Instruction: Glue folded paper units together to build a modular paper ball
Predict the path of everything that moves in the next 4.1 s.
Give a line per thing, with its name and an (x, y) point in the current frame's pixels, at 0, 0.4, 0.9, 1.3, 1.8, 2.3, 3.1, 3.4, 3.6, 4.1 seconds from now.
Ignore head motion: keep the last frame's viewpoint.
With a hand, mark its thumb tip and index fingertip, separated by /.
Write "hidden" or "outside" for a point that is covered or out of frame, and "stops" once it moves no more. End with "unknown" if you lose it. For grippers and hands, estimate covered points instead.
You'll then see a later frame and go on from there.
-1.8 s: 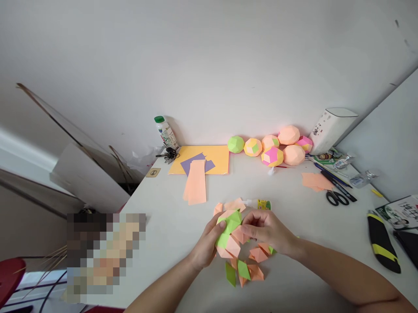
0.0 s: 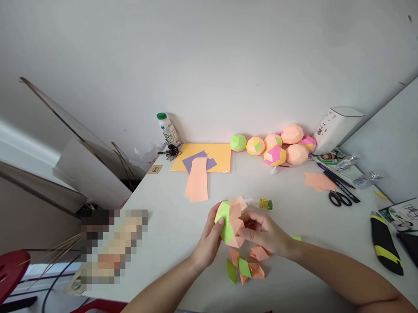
partly built peach and green paper ball: (231, 223) (234, 233) (239, 240) (240, 241) (240, 242) stops
left hand: (220, 215)/(225, 203) (219, 221)/(229, 213) (229, 231)/(233, 237) (232, 234)/(229, 241) (235, 236)/(230, 243) (236, 235)/(233, 243) (237, 247)/(241, 244) stops
right hand: (239, 231)/(239, 229) (244, 231)/(249, 231) (243, 230)/(248, 232) (243, 237)/(247, 235) (242, 237)/(245, 236) (240, 237)/(248, 240) (242, 238)/(251, 239) (241, 240)/(250, 241) (241, 244)/(250, 243) (242, 247)/(249, 244)

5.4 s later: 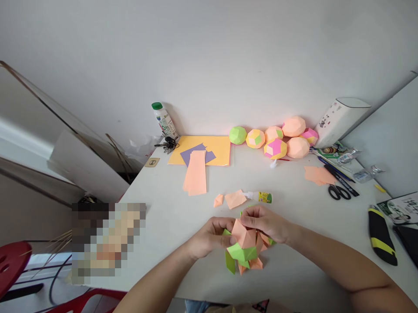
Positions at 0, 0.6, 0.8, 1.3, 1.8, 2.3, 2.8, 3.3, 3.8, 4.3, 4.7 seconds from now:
partly built peach and green paper ball: (242, 240) (234, 215) (234, 217) (237, 230) (235, 232) (234, 224) (233, 223) (238, 231) (238, 231) (235, 230) (235, 230)
small glue bottle with yellow label: (261, 197) (261, 197) (261, 197) (261, 197) (258, 196) (257, 195) (258, 190) (254, 208) (252, 207) stops
left hand: (236, 240)/(236, 241) (219, 203)/(228, 209) (220, 202)/(235, 206) (231, 217)/(234, 220) (235, 221)/(231, 231) (232, 217)/(230, 220) (230, 218)/(229, 221) (229, 224)/(228, 230) (229, 222)/(230, 224) (228, 218)/(225, 228) (228, 217)/(223, 229)
right hand: (240, 218)/(251, 227) (245, 201)/(242, 204) (245, 205)/(242, 201) (241, 220)/(238, 214) (244, 202)/(242, 205) (255, 199)/(254, 195) (256, 195)/(251, 187) (256, 210)/(243, 204) (254, 212)/(243, 205) (256, 206)/(245, 201) (258, 204)/(245, 203)

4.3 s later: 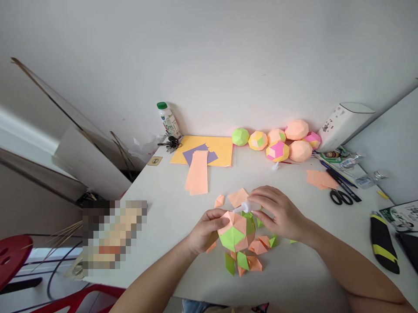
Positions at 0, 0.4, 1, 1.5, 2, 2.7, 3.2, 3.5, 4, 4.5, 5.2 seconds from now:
partly built peach and green paper ball: (236, 231) (236, 231) (235, 231) (236, 233) (236, 233) (237, 235) (237, 241) stops
left hand: (229, 219)/(226, 229) (229, 218)/(224, 230) (230, 218)/(225, 228) (230, 220)/(228, 227) (229, 218)/(223, 225) (230, 222)/(226, 228) (227, 229)/(223, 234) (230, 232)/(226, 237) (233, 233)/(231, 238) (232, 229)/(229, 235) (232, 229)/(228, 234)
right hand: (257, 208)/(247, 202) (259, 206)/(247, 205) (258, 206)/(247, 208) (257, 203)/(250, 201) (256, 208)/(246, 210) (252, 201)/(249, 197) (249, 200)/(249, 196) (244, 220)/(242, 226) (243, 234)/(242, 227) (244, 226)/(244, 227) (244, 224)/(243, 228)

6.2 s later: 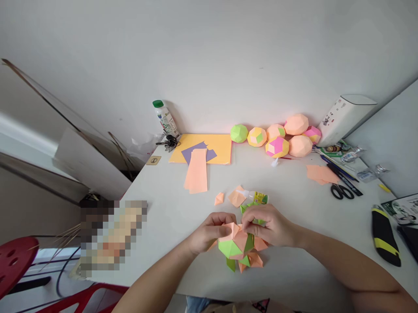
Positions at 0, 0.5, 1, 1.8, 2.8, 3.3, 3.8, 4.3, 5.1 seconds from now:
partly built peach and green paper ball: (236, 241) (238, 242) (239, 244) (241, 243) (240, 240) (231, 222) (226, 204) (231, 218) (245, 240)
left hand: (233, 229)/(226, 234) (235, 237)/(233, 239) (237, 237)/(237, 240) (239, 238)/(238, 240) (237, 235)/(231, 237) (218, 210)/(222, 213) (216, 196)/(227, 191) (222, 207)/(221, 217) (234, 246)/(240, 254)
right hand: (244, 226)/(246, 233) (242, 229)/(241, 233) (241, 232)/(240, 230) (243, 224)/(238, 224) (258, 200)/(255, 194) (254, 205)/(248, 200) (261, 215)/(254, 214) (266, 218)/(268, 230) (264, 245)/(254, 225)

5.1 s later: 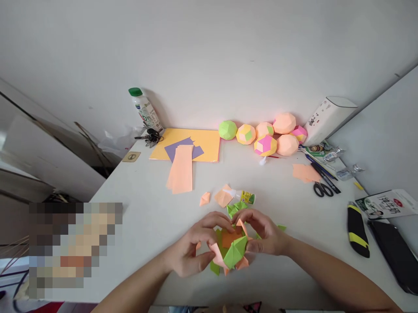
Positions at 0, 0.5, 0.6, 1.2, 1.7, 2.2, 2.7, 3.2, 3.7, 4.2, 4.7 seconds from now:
partly built peach and green paper ball: (230, 244) (224, 249) (224, 249) (221, 252) (230, 250) (230, 244) (229, 230) (227, 228) (224, 220) (221, 225) (221, 227)
small glue bottle with yellow label: (243, 196) (243, 196) (243, 196) (243, 196) (243, 196) (243, 196) (242, 195) (249, 190) (248, 211) (245, 209) (247, 214)
left hand: (217, 251)/(223, 260) (217, 247)/(215, 252) (218, 249)/(215, 253) (211, 252)/(210, 252) (218, 251)/(228, 247) (230, 243)/(224, 247) (221, 218)/(219, 225) (220, 218)/(216, 225) (213, 214)/(214, 221) (211, 216)/(214, 219) (212, 212)/(215, 215)
right hand: (249, 249)/(240, 226) (241, 234)/(231, 218) (242, 225)/(234, 216) (235, 229)/(226, 235) (235, 237)/(241, 242) (232, 228)/(237, 237) (244, 201)/(237, 195) (250, 193)/(247, 182) (252, 216)/(245, 207) (247, 210)/(242, 206) (250, 218)/(244, 212)

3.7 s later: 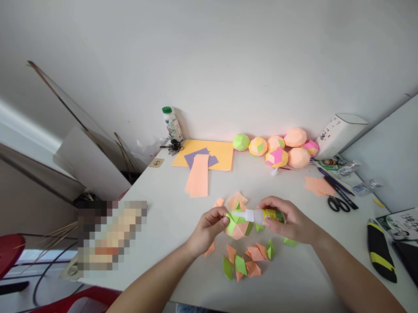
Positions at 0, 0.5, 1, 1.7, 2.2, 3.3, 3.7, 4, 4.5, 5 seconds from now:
partly built peach and green paper ball: (238, 223) (235, 227) (236, 230) (237, 235) (237, 237) (237, 240) (237, 244) (238, 249) (244, 248) (243, 249)
small glue bottle with yellow label: (261, 216) (258, 214) (261, 218) (260, 217) (257, 216) (261, 212) (257, 200) (257, 202) (261, 202) (261, 202)
left hand: (229, 217)/(229, 224) (227, 218)/(229, 221) (227, 215)/(229, 219) (228, 217)/(230, 221) (229, 219)/(232, 224) (229, 221)/(231, 222) (227, 225)/(227, 229) (228, 229)/(227, 232) (235, 237)/(238, 241) (234, 239)/(238, 241)
right hand: (264, 220)/(258, 212) (260, 215)/(255, 212) (263, 222)/(257, 216) (264, 223)/(257, 215) (260, 223)/(254, 215) (264, 217)/(258, 209) (256, 205)/(253, 199) (256, 205)/(253, 201) (246, 231)/(242, 233) (248, 239)/(239, 231)

